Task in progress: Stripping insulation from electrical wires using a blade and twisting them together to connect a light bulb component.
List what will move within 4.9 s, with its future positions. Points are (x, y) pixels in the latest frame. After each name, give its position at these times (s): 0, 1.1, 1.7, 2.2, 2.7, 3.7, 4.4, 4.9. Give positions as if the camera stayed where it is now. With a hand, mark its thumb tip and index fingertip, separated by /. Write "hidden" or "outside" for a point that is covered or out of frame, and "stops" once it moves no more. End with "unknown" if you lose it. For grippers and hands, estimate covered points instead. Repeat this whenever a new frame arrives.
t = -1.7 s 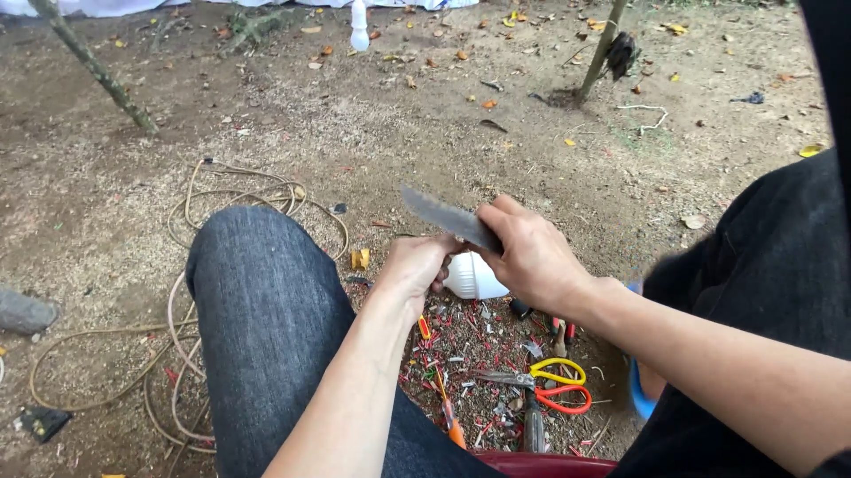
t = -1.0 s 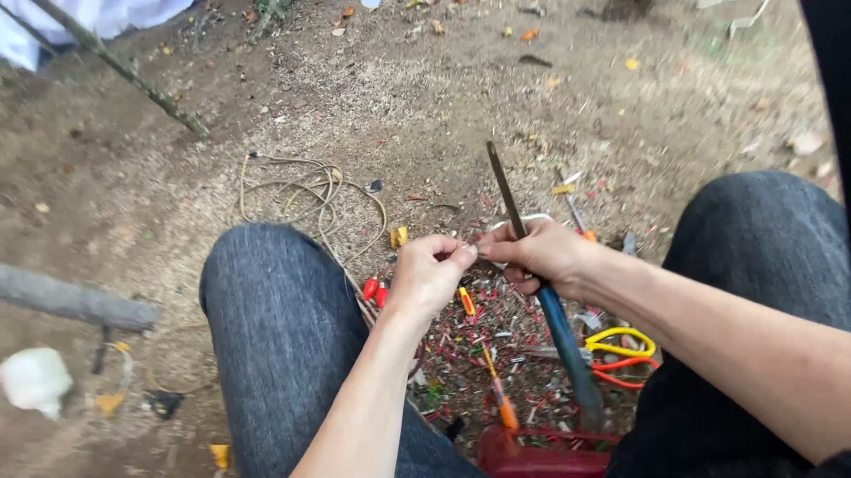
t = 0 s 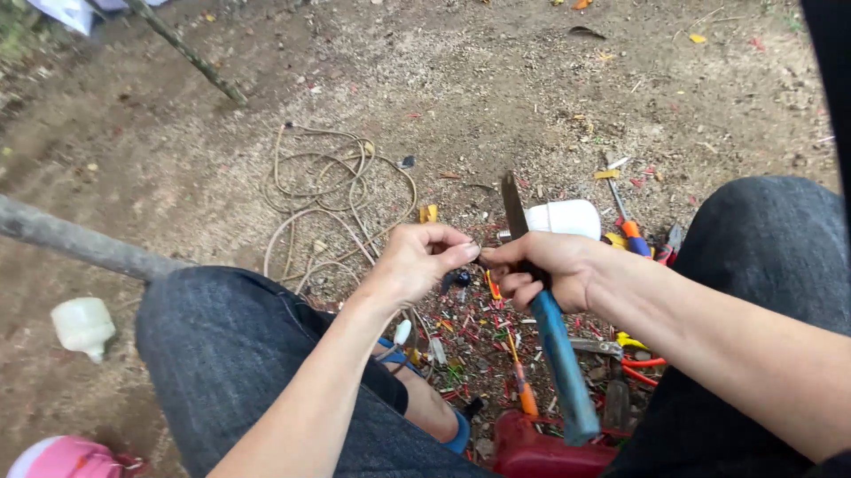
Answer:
knife with blue handle: (537, 285) (543, 262) (538, 244) (535, 241) (507, 277) (518, 255) (503, 272) (508, 262)
pinkish electrical cable: (479, 256) (490, 227) (462, 240) (450, 233) (445, 219) (452, 208) (444, 189) (445, 186)
left hand: (476, 252)/(474, 242) (482, 228)/(483, 226) (472, 219)/(479, 213) (450, 201)/(458, 191) (441, 204)/(443, 186) (451, 202)/(472, 199) (449, 192)/(447, 187) (452, 190)/(450, 188)
right hand: (485, 261)/(498, 262) (496, 228)/(508, 234) (485, 201)/(506, 209) (485, 176)/(490, 196) (475, 163)/(458, 269) (490, 167)/(458, 202) (460, 203)/(442, 171) (469, 187)/(457, 192)

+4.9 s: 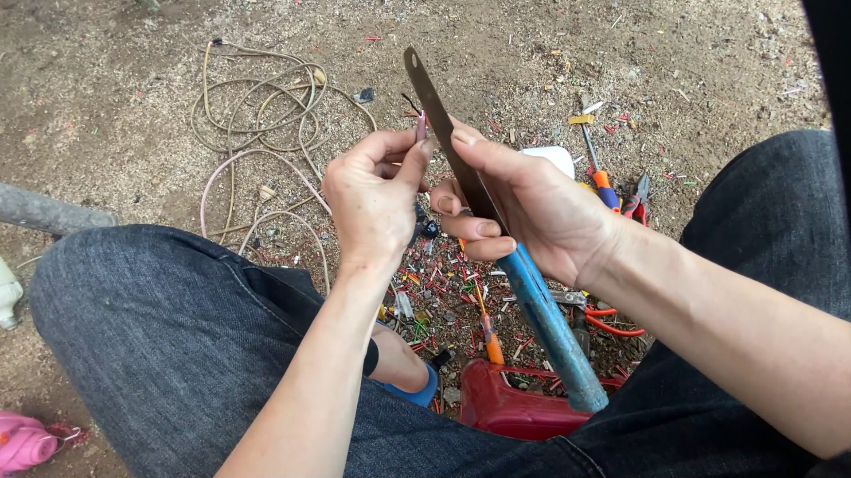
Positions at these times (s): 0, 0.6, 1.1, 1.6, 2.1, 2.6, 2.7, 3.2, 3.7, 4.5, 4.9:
knife with blue handle: (499, 234) (502, 232) (505, 241) (497, 243) (499, 239) (499, 238) (499, 236) (503, 223) (505, 209) (515, 216) (510, 220)
pinkish electrical cable: (420, 138) (423, 141) (432, 155) (428, 151) (427, 151) (434, 157) (434, 157) (440, 159) stops
left hand: (428, 142)/(426, 140) (429, 149)/(429, 147) (434, 161)/(451, 161) (423, 150)/(436, 146) (423, 155)/(437, 145) (427, 159)/(445, 148) (428, 160)/(448, 152) (431, 162)/(454, 154) (439, 168)/(458, 163) (430, 161)/(453, 161) (434, 168)/(454, 168)
right hand: (453, 141)/(437, 146) (457, 132)/(434, 153) (458, 149)/(447, 173) (443, 164)/(425, 124) (448, 157)/(428, 131) (449, 145)/(456, 157) (452, 141)/(457, 166) (461, 131)/(463, 171) (467, 122)/(470, 162) (479, 127)/(483, 175) (475, 137)/(481, 184)

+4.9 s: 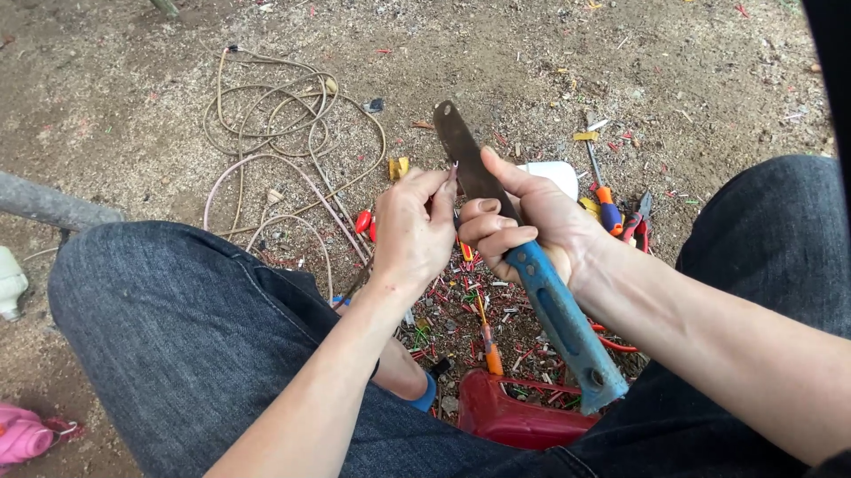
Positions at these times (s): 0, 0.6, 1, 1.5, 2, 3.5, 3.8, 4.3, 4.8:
knife with blue handle: (516, 239) (507, 240) (512, 231) (515, 238) (514, 245) (477, 256) (483, 258) (497, 252) (513, 250)
pinkish electrical cable: (452, 175) (454, 176) (458, 179) (447, 174) (451, 180) (406, 178) (405, 175) (409, 167) (421, 165)
left hand: (443, 185)/(462, 186) (441, 182)/(465, 182) (446, 191)/(465, 190) (433, 179)/(458, 191) (436, 204)/(459, 215) (386, 162)/(414, 179) (385, 165)/(411, 176) (379, 154)/(411, 167) (393, 158)/(413, 180)
right hand: (484, 157)/(488, 203) (477, 150)/(479, 194) (475, 144)/(478, 186) (475, 145)/(476, 191) (478, 153)/(478, 202) (434, 153)/(429, 200) (440, 150)/(459, 214) (457, 144)/(435, 197) (473, 143)/(452, 191)

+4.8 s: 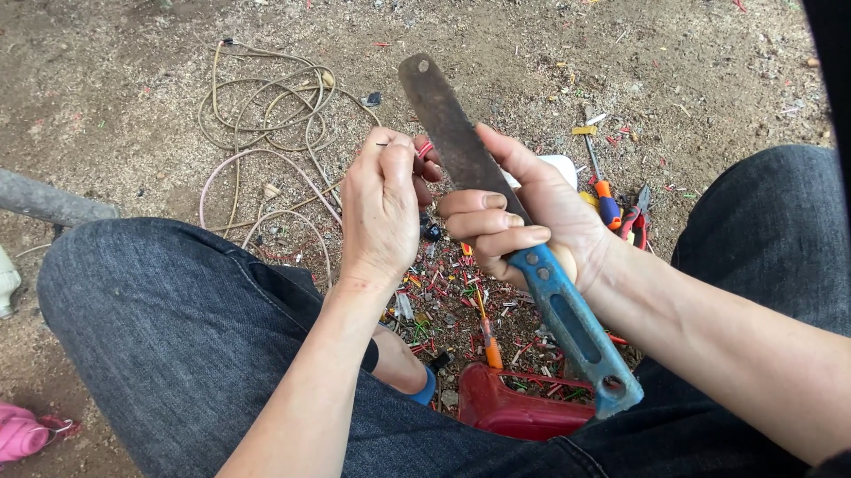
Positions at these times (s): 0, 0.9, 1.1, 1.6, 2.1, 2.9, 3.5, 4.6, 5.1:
knife with blue handle: (519, 236) (520, 215) (516, 215) (505, 218) (505, 214) (501, 192) (508, 196) stops
pinkish electrical cable: (425, 151) (440, 146) (445, 153) (448, 160) (444, 173) (448, 145) (448, 153) (454, 157) (447, 155)
left hand: (397, 144)/(417, 168) (424, 139)/(435, 164) (434, 143)/(437, 173) (444, 148)/(456, 173) (445, 136)/(438, 174) (443, 138)/(447, 180) (432, 147)/(439, 191) (437, 141)/(462, 188) (418, 145)/(443, 190)
right hand: (478, 129)/(457, 177) (458, 142)/(468, 158) (456, 152)/(473, 167) (449, 163)/(451, 168) (443, 168)/(453, 171) (453, 139)/(459, 150) (454, 151)/(452, 158) (457, 156)/(460, 162) (455, 154)/(451, 158)

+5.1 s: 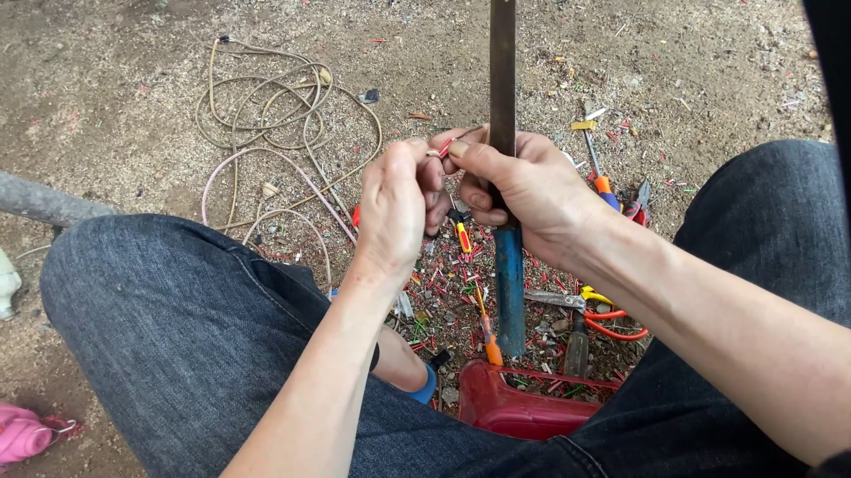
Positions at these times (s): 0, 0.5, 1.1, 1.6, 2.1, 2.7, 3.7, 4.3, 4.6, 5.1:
knife with blue handle: (505, 197) (502, 201) (510, 188) (513, 175) (517, 182) (521, 191) (511, 181) (503, 214) (506, 204) (506, 206)
pinkish electrical cable: (445, 150) (437, 153) (434, 158) (441, 160) (440, 167) (444, 168) (449, 172) (434, 169) (442, 167) (453, 157)
left hand: (416, 140)/(441, 185) (410, 139)/(429, 186) (418, 157)/(438, 192) (434, 165)/(434, 199) (433, 173)/(438, 205) (438, 176)/(449, 212) (428, 164)/(449, 197) (415, 150)/(446, 186) (429, 151)/(448, 188) (445, 136)/(465, 174)
right hand: (453, 149)/(449, 153) (442, 150)/(441, 153) (444, 153)/(442, 150) (449, 152)/(452, 160) (450, 166)/(448, 168) (455, 170)/(452, 180) (457, 157)/(451, 143) (436, 150)/(448, 184) (439, 145)/(451, 189) (455, 139)/(460, 175)

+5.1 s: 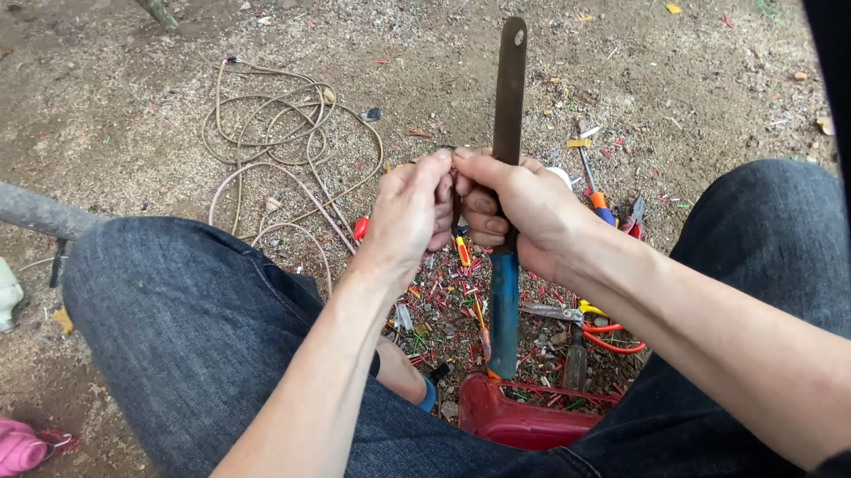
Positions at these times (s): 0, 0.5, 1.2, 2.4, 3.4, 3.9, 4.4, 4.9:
knife with blue handle: (504, 219) (493, 210) (527, 226) (542, 219) (531, 255) (534, 262) (522, 259) (519, 242)
pinkish electrical cable: (453, 173) (451, 147) (476, 157) (485, 188) (492, 240) (489, 244) (479, 244) (483, 221)
left hand: (446, 153)/(464, 188) (445, 121)/(445, 161) (462, 132)/(474, 166) (469, 158)/(473, 164) (355, 189)/(358, 195) (442, 223)/(451, 213) (441, 222)/(452, 218) (438, 182)/(447, 183)
right hand: (455, 156)/(460, 189) (455, 127)/(464, 149) (476, 156)/(473, 162) (482, 158)/(489, 175) (474, 206)/(484, 225) (476, 223)/(485, 243) (466, 223)/(474, 241) (465, 192)/(468, 215)

